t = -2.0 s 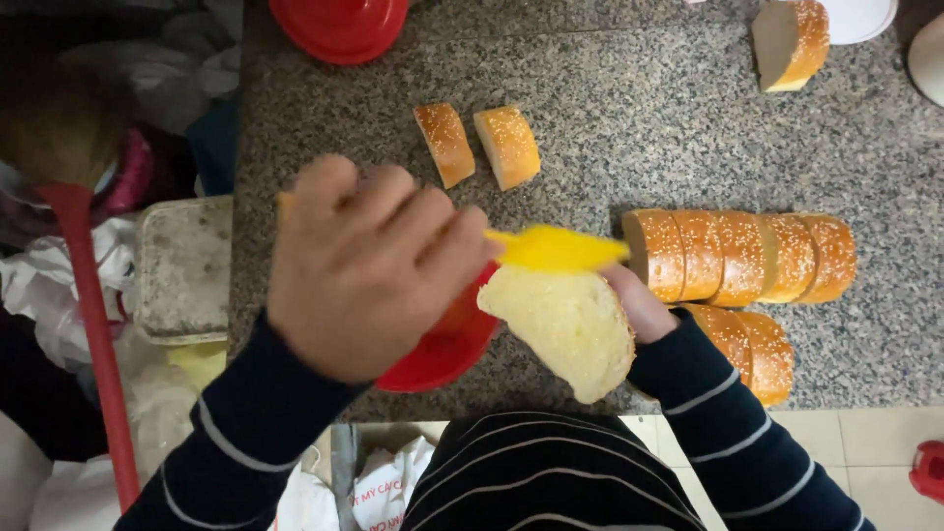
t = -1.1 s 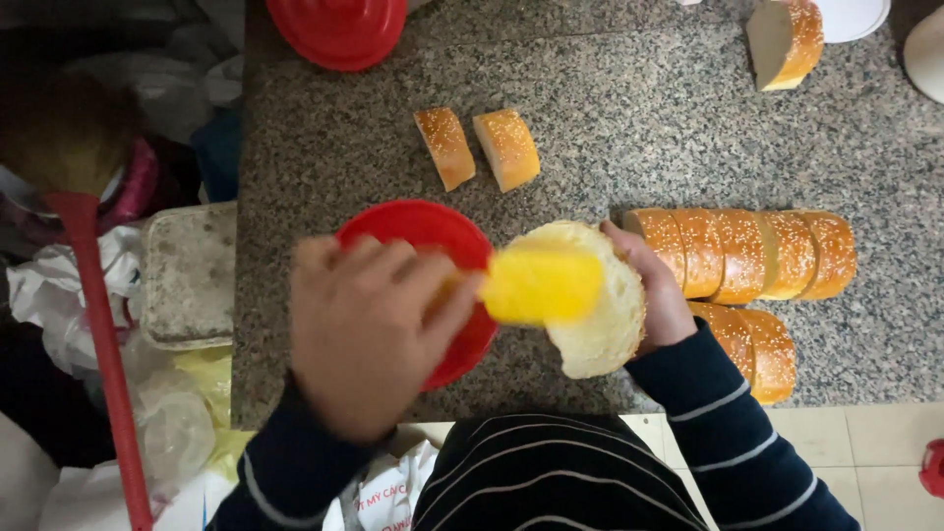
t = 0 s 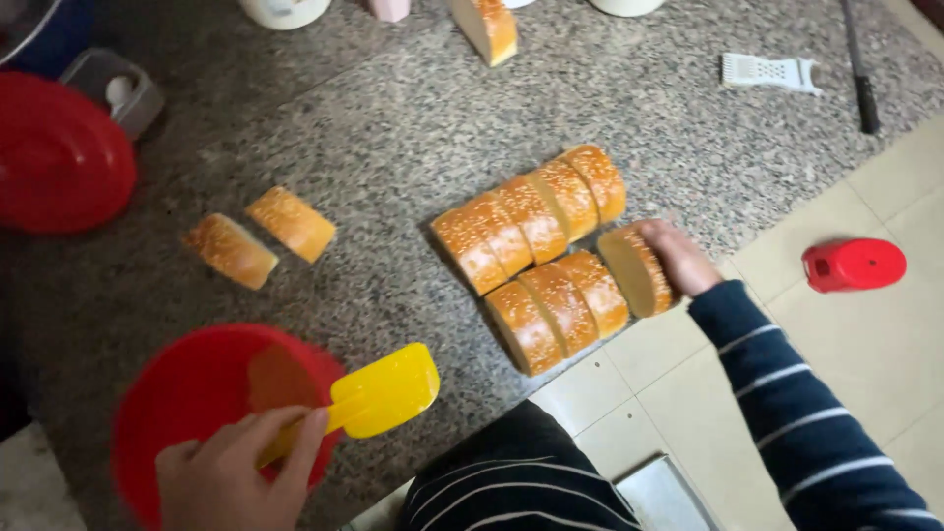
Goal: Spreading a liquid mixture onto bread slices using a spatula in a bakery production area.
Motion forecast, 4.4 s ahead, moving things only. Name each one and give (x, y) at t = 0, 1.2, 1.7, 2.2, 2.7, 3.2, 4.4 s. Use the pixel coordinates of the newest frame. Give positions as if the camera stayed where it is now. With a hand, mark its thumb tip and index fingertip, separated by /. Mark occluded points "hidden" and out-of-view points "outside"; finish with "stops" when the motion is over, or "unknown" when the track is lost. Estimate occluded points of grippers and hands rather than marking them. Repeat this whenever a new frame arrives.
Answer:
yellow spatula: (351, 406) (314, 358) (290, 374) (267, 389) (207, 441) (201, 455) (111, 433)
sesame bread slice: (485, 27) (485, 27) (446, 16) (416, 21) (337, 261) (379, 339) (320, 359)
left hand: (317, 416)/(308, 423) (301, 394)/(280, 371) unknown
right hand: (644, 229)/(625, 231) (527, 70)/(539, 62) (436, 21)/(469, 18) (401, 47)/outside (359, 241)/(332, 212) (370, 285)/(355, 298) (320, 287)/(284, 313)

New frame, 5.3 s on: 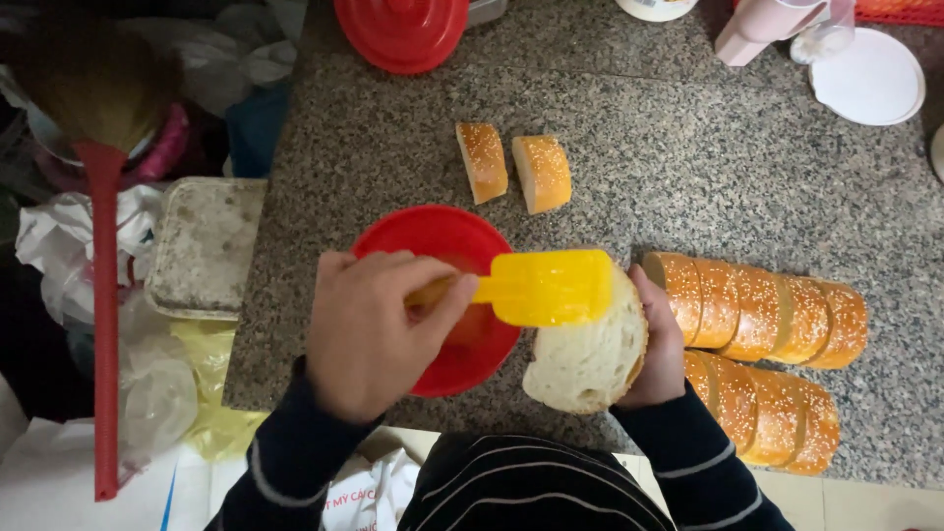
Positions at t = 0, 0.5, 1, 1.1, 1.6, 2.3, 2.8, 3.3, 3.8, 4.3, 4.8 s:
yellow spatula: (504, 289) (431, 274) (386, 305) (394, 304) (456, 312) (510, 283) (542, 320) (548, 253) (517, 316) (487, 286) (498, 330)
sesame bread slice: (587, 342) (607, 322) (603, 327) (599, 323) (594, 319) (577, 278) (576, 313) (595, 338) (611, 319) (621, 318) (623, 312)
left hand: (466, 276)/(449, 284) (409, 272)/(384, 291) (444, 323)/(445, 334) (444, 326)/(448, 336) (427, 327)/(436, 341) (472, 278)/(461, 288) (520, 298)/(484, 301) (540, 253)/(500, 259) (496, 304)/(464, 316) (473, 282)/(445, 289) (483, 323)/(457, 333)
right hand: (643, 273)/(580, 271) (652, 269)/(588, 266) (638, 289)/(591, 281) (618, 289)/(573, 290) (635, 285)/(586, 280) (630, 242)/(565, 231) (600, 252)/(551, 276) (610, 275)/(569, 262) (643, 259)/(593, 264) (656, 260)/(594, 263) (663, 263)/(601, 261)

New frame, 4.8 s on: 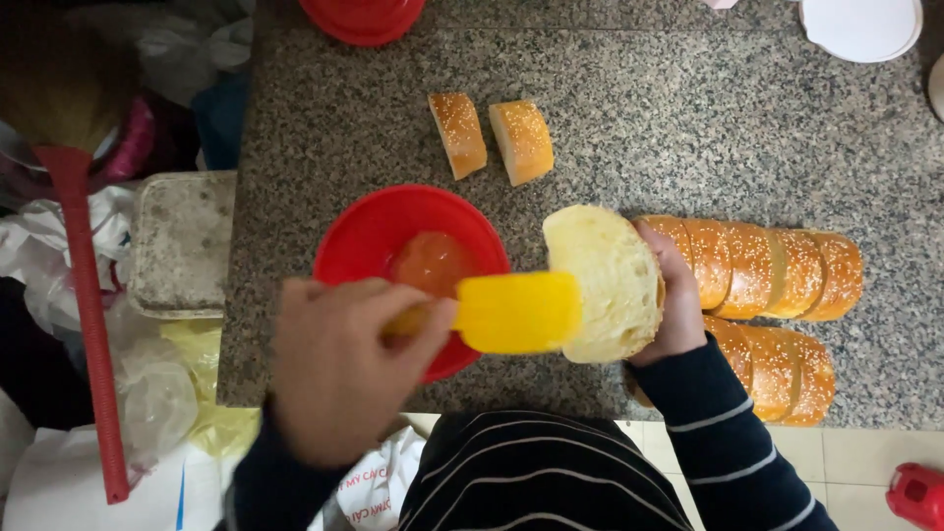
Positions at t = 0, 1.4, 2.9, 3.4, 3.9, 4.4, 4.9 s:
yellow spatula: (472, 314) (434, 285) (457, 226) (456, 270) (411, 225) (391, 281) (373, 291)
sesame bread slice: (605, 283) (558, 256) (538, 274) (555, 285) (565, 294) (586, 282) (583, 287)
left hand: (454, 309)/(431, 320) (409, 303)/(411, 315) (406, 231)/(412, 230) (419, 262)/(408, 272) (396, 226)/(375, 236) (373, 279)/(362, 303) (427, 307)/(425, 322)
right hand: (643, 230)/(580, 232) (552, 264)/(597, 200) (582, 212)/(529, 214) (606, 216)/(546, 208) (606, 230)/(537, 236) (626, 231)/(572, 225) (614, 242)/(567, 239)

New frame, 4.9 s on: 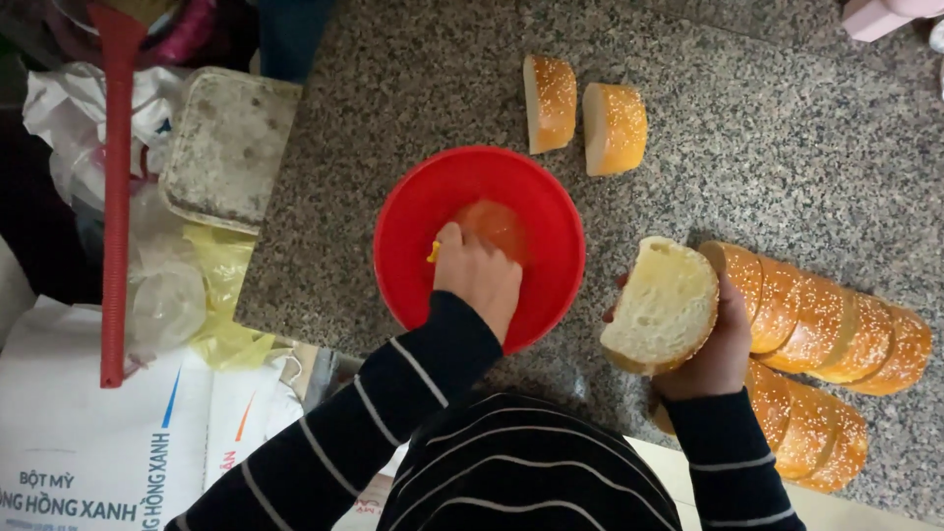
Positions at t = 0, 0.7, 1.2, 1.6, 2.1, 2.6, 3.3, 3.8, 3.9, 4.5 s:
yellow spatula: (435, 252) (497, 266) (600, 259) (578, 295) (700, 359) (642, 243) (596, 325) (565, 293) (568, 294) (626, 306)
sesame bread slice: (662, 305) (661, 291) (657, 263) (662, 282) (635, 342) (657, 336) (710, 333) (904, 381) outside (882, 459)
left hand: (488, 283)/(481, 296) (469, 269)/(463, 277) (552, 244)/(543, 255) (555, 293)/(526, 281) (678, 308)/(664, 284) (633, 240)/(566, 259) (586, 319)/(548, 320) (544, 284)/(515, 288) (553, 284)/(526, 287) (625, 304)/(590, 299)
right hand: (715, 268)/(656, 251) (722, 271)/(666, 245) (723, 236)/(654, 206) (714, 237)/(638, 221) (629, 337)/(631, 269) (694, 274)/(651, 277) (764, 277)/(689, 269) outside/(928, 328) outside (911, 438)/(880, 417)

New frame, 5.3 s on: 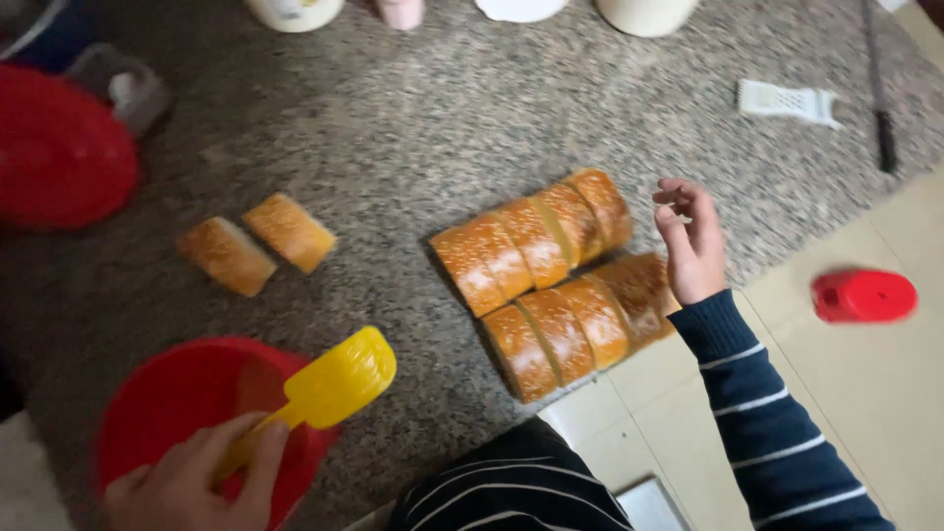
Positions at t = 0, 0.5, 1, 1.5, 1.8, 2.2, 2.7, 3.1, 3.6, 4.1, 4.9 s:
yellow spatula: (302, 406) (126, 493) (119, 501) (147, 483) (142, 485) (182, 471) (176, 464) (173, 461) (208, 456) (154, 428) (188, 434)
sesame bread slice: (291, 232) (291, 232) (284, 227) (326, 263) (312, 289) (334, 259) (385, 341) (402, 351) (400, 338) (374, 355) (401, 364)
left hand: (280, 430)/(263, 417) outside/(98, 522) outside (134, 524)/(110, 511) (132, 524)/(108, 514) (177, 498)/(147, 491) (241, 464)/(256, 473) (235, 455)/(250, 468) (160, 479)/(181, 473) (117, 480)/(125, 459) (138, 453)/(141, 467)
right hand: (658, 211)/(660, 190) (276, 260)/(284, 234) (266, 250)/(297, 197) (326, 301)/(335, 252) (294, 323)/(285, 255) (330, 309)/(307, 223) (373, 310)/(348, 300) (383, 312)/(366, 321) (381, 297)/(366, 307) (399, 295)/(374, 298) (397, 296)/(365, 308)

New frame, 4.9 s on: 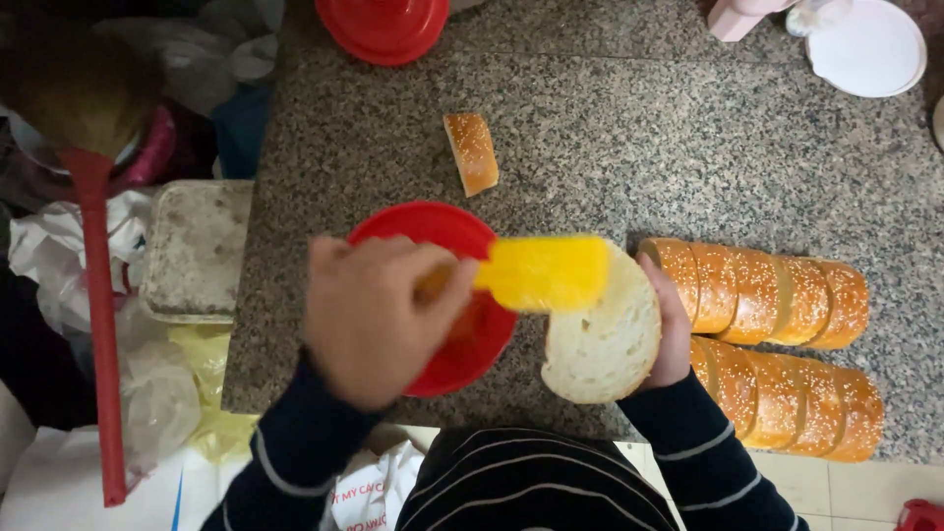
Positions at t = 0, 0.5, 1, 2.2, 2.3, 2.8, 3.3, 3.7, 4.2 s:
yellow spatula: (499, 274) (472, 297) (449, 269) (452, 313) (446, 311) (440, 297) (517, 314) (549, 329) (562, 256)
sesame bread slice: (602, 324) (611, 320) (607, 327) (598, 316) (599, 315) (595, 301) (593, 271) (580, 322) (595, 343)
left hand: (466, 265)/(443, 277) (448, 287)/(433, 303) (417, 265)/(396, 289) (417, 320)/(424, 334) (418, 320)/(421, 333) (399, 295)/(404, 296) (460, 350)/(468, 314) (531, 311)/(486, 302) (549, 255)/(507, 251)
right hand: (673, 268)/(605, 259) (669, 267)/(595, 263) (651, 271)/(575, 273) (639, 275)/(578, 281) (641, 279)/(585, 278) (635, 264)/(588, 259) (638, 230)/(578, 221) (600, 254)/(550, 278) (622, 256)/(576, 273)

